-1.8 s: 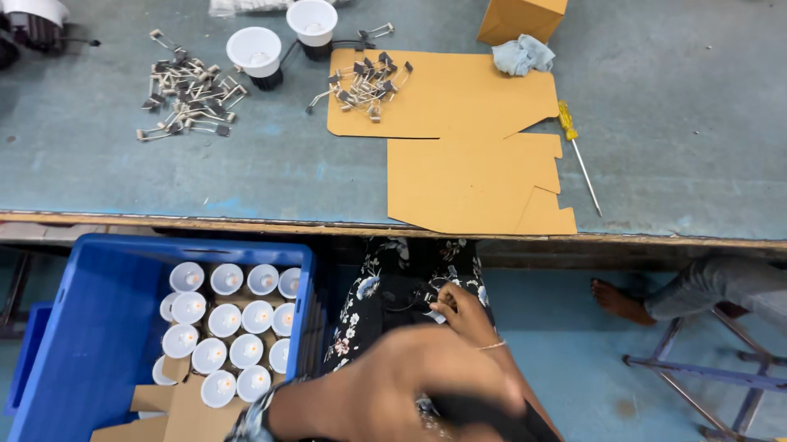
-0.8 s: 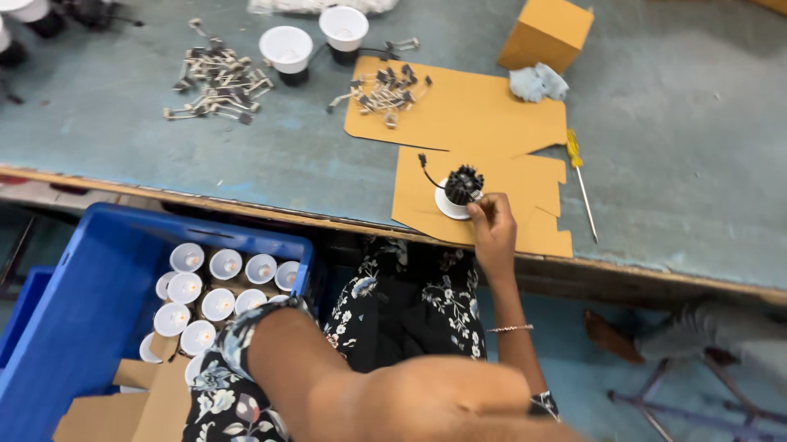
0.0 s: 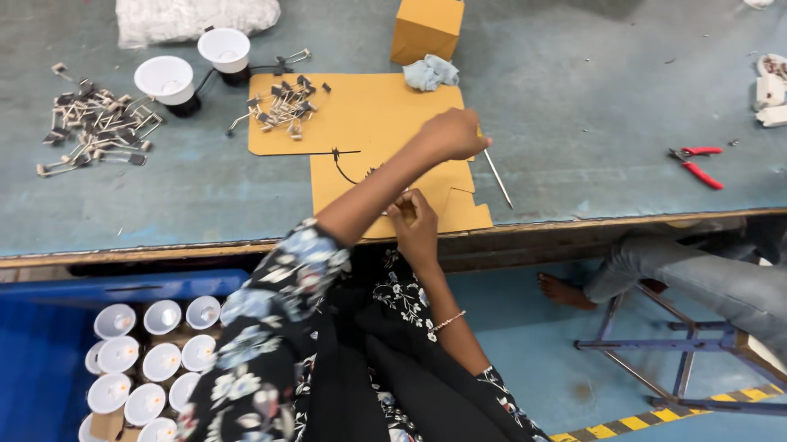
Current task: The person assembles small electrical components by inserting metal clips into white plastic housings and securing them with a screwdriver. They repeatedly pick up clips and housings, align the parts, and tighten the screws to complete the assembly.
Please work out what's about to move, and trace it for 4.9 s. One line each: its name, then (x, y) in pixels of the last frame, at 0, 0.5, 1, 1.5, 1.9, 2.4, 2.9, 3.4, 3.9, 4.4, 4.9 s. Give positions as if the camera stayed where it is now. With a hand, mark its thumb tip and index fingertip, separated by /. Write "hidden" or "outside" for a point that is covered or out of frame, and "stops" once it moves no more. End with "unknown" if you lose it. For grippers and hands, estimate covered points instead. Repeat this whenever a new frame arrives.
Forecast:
white lamp housing with black finned heatsink: (381, 187) (395, 181) (385, 205) (382, 208) (380, 202) (376, 204) stops
yellow-handled screwdriver: (491, 161) (503, 134) (363, 127) (342, 144) (347, 142) (346, 140) (353, 117) (347, 141) stops
left hand: (490, 139)/(471, 134) (509, 103)/(500, 105) (351, 46)/(366, 103) (320, 71)/(336, 129) (326, 74)/(350, 118) (324, 66)/(351, 115) (333, 71)/(356, 118) (335, 67)/(357, 106) (327, 69)/(352, 108) (333, 66)/(355, 106) (317, 66)/(338, 103)
right hand: (390, 204)/(399, 205) (407, 210)/(411, 205) (388, 220)/(395, 228) (384, 223)/(393, 231) (387, 216)/(397, 221) (373, 218)/(387, 223) (371, 218)/(385, 224) (373, 217)/(386, 223) stops

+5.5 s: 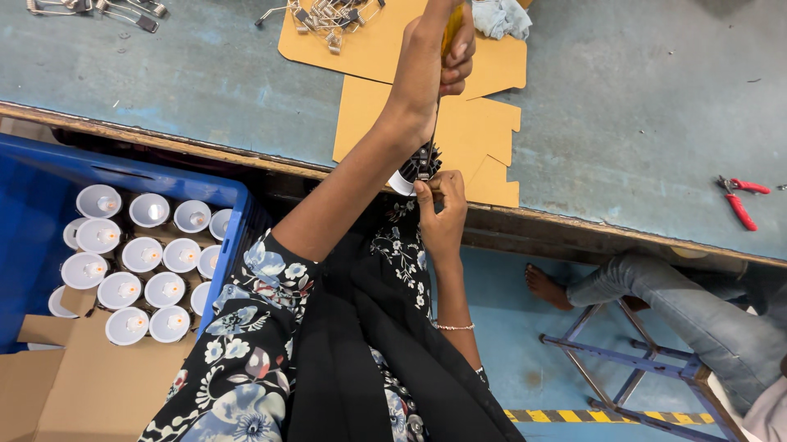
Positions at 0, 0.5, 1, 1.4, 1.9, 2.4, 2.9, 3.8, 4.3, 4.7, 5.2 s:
white lamp housing with black finned heatsink: (416, 168) (414, 169) (414, 170) (412, 171) (414, 173) (424, 187) (429, 137) (454, 127) stops
yellow-handled screwdriver: (440, 86) (438, 86) (421, 78) (413, 79) (223, 25) (244, 103) (299, 101) stops
metal spring clip: hidden hidden hidden hidden hidden hidden hidden (412, 191) (386, 245) (389, 262) (383, 255)
left hand: outside/(448, 53) outside/(441, 50) outside/(412, 40) outside/(404, 39) (107, 44)/(178, 62) (203, 109)/(212, 112) (288, 50)/(275, 25) (396, 210)/(392, 207) (396, 240)/(381, 242) (392, 244)/(372, 259) (372, 232)/(364, 257)
right hand: (416, 180)/(427, 193) (418, 182)/(428, 195) (430, 182)/(425, 194) (420, 186)/(425, 195) (385, 172)/(432, 162) (402, 185)/(446, 175) (413, 140)/(445, 122) (404, 205)/(394, 191) (392, 255)/(390, 251) (386, 266)/(386, 266) (385, 256)/(383, 269)

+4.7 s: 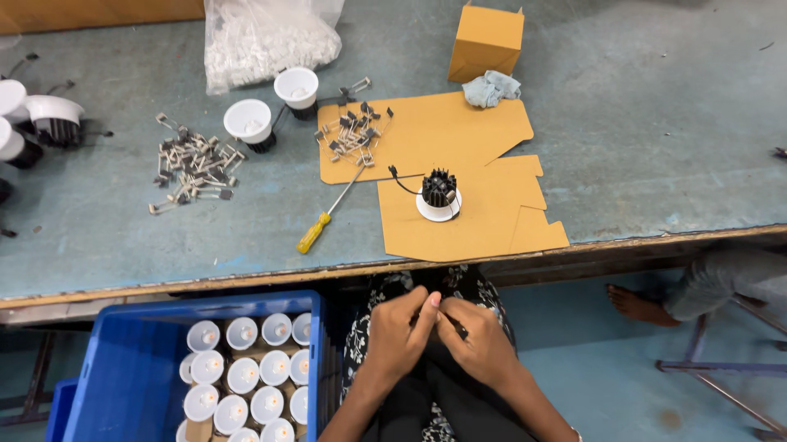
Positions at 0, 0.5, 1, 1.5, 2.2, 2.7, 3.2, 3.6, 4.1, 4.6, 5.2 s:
white lamp housing with black finned heatsink: (439, 196) (439, 196) (439, 196) (439, 196) (426, 184) (430, 213) (417, 210) (421, 265) (416, 323) (412, 326) (413, 331)
metal spring clip: (439, 312) (432, 307) (423, 318) (442, 320) (450, 313) (460, 304) (479, 301) (527, 287) (452, 346) (426, 361) (424, 362)
left hand: (434, 295)/(423, 313) (416, 290)/(417, 313) (414, 290)/(404, 314) (415, 270)/(410, 276) (431, 197)/(431, 164) (440, 220)/(432, 208) (431, 216)/(405, 193) (420, 270)/(395, 240) (420, 335)/(420, 316) (416, 350)/(419, 329) (412, 339)/(421, 337)
right hand: (438, 317)/(440, 317) (434, 307)/(437, 320) (417, 327)/(422, 315) (445, 323)/(438, 313) (451, 318)/(444, 307) (457, 311)/(452, 299) (474, 309)/(465, 304) (522, 297)/(509, 295) (458, 334)/(447, 340) (433, 355)/(423, 361) (427, 361)/(418, 372)

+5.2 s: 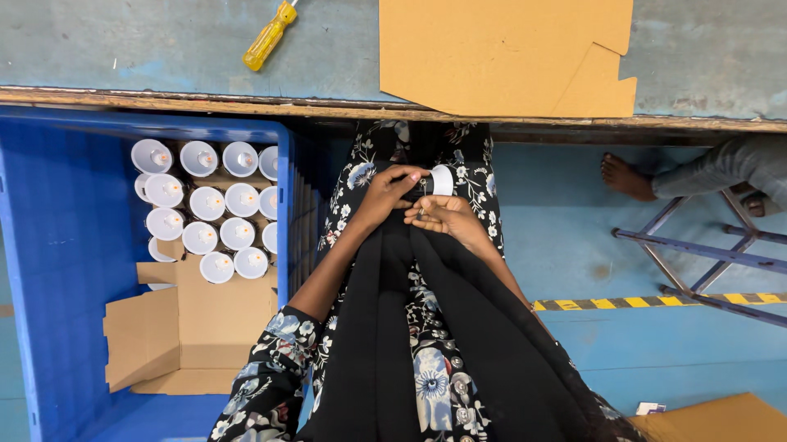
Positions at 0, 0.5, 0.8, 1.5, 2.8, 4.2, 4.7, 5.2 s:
metal spring clip: (423, 200) (427, 202) (434, 200) (439, 191) (426, 186) stops
left hand: (416, 176)/(426, 174) (424, 187)/(427, 182) (427, 191)/(427, 186) (427, 194)/(427, 185) (416, 198)/(419, 185) (420, 191)/(418, 177) stops
right hand: (427, 200)/(414, 208) (428, 207)/(421, 213) (436, 206)/(432, 212) (438, 199)/(438, 183) (428, 199)/(423, 181) stops

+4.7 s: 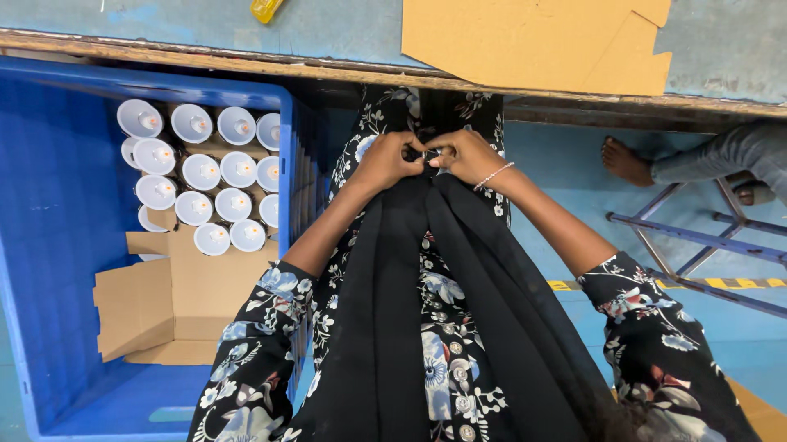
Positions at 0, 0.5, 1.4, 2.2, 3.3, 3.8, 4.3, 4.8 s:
white lamp housing with black finned heatsink: (429, 158) (429, 160) (434, 162) (439, 159) (440, 154) (447, 149) (439, 148) (436, 141)
left hand: (422, 164)/(420, 150) (422, 161)/(420, 151) (425, 160)/(422, 150) (423, 159)/(427, 149) (373, 216)/(387, 216) (279, 176)/(270, 154) (336, 178)/(327, 140) (335, 150)/(325, 109)
right hand: (432, 166)/(427, 148) (432, 158)/(427, 146) (436, 155)/(428, 146) (438, 152)/(428, 146) (449, 152)/(443, 136) (456, 148)/(452, 130) (445, 145)/(444, 127) (439, 138)/(438, 120)

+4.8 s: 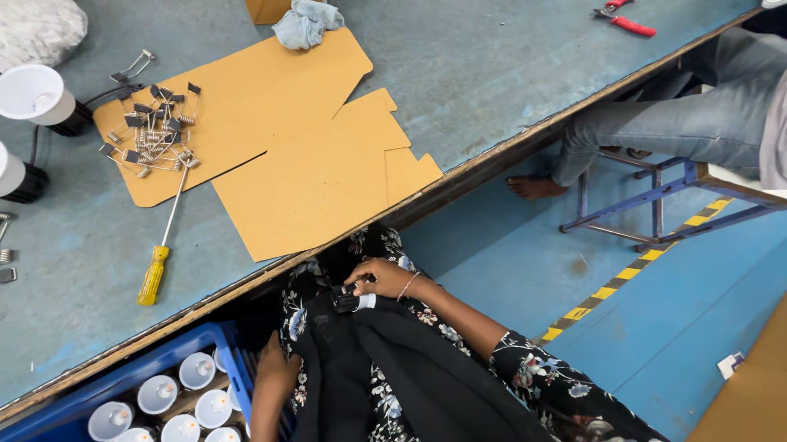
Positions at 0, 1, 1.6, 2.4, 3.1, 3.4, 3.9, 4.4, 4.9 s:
white lamp housing with black finned heatsink: (354, 300) (360, 284) (360, 291) (357, 289) stops
left hand: (296, 354)/(272, 329) (339, 386)/(352, 397) (285, 367)/(253, 346) (330, 309)/(291, 295) (295, 343)/(300, 325) (299, 344)/(312, 334) (302, 358)/(318, 346) (293, 343)/(301, 331) (285, 329)/(290, 320)
right hand: (354, 297)/(346, 285) (361, 284)/(352, 273) (360, 287)/(351, 276) (352, 281)/(351, 275) (350, 275)/(348, 269) stops

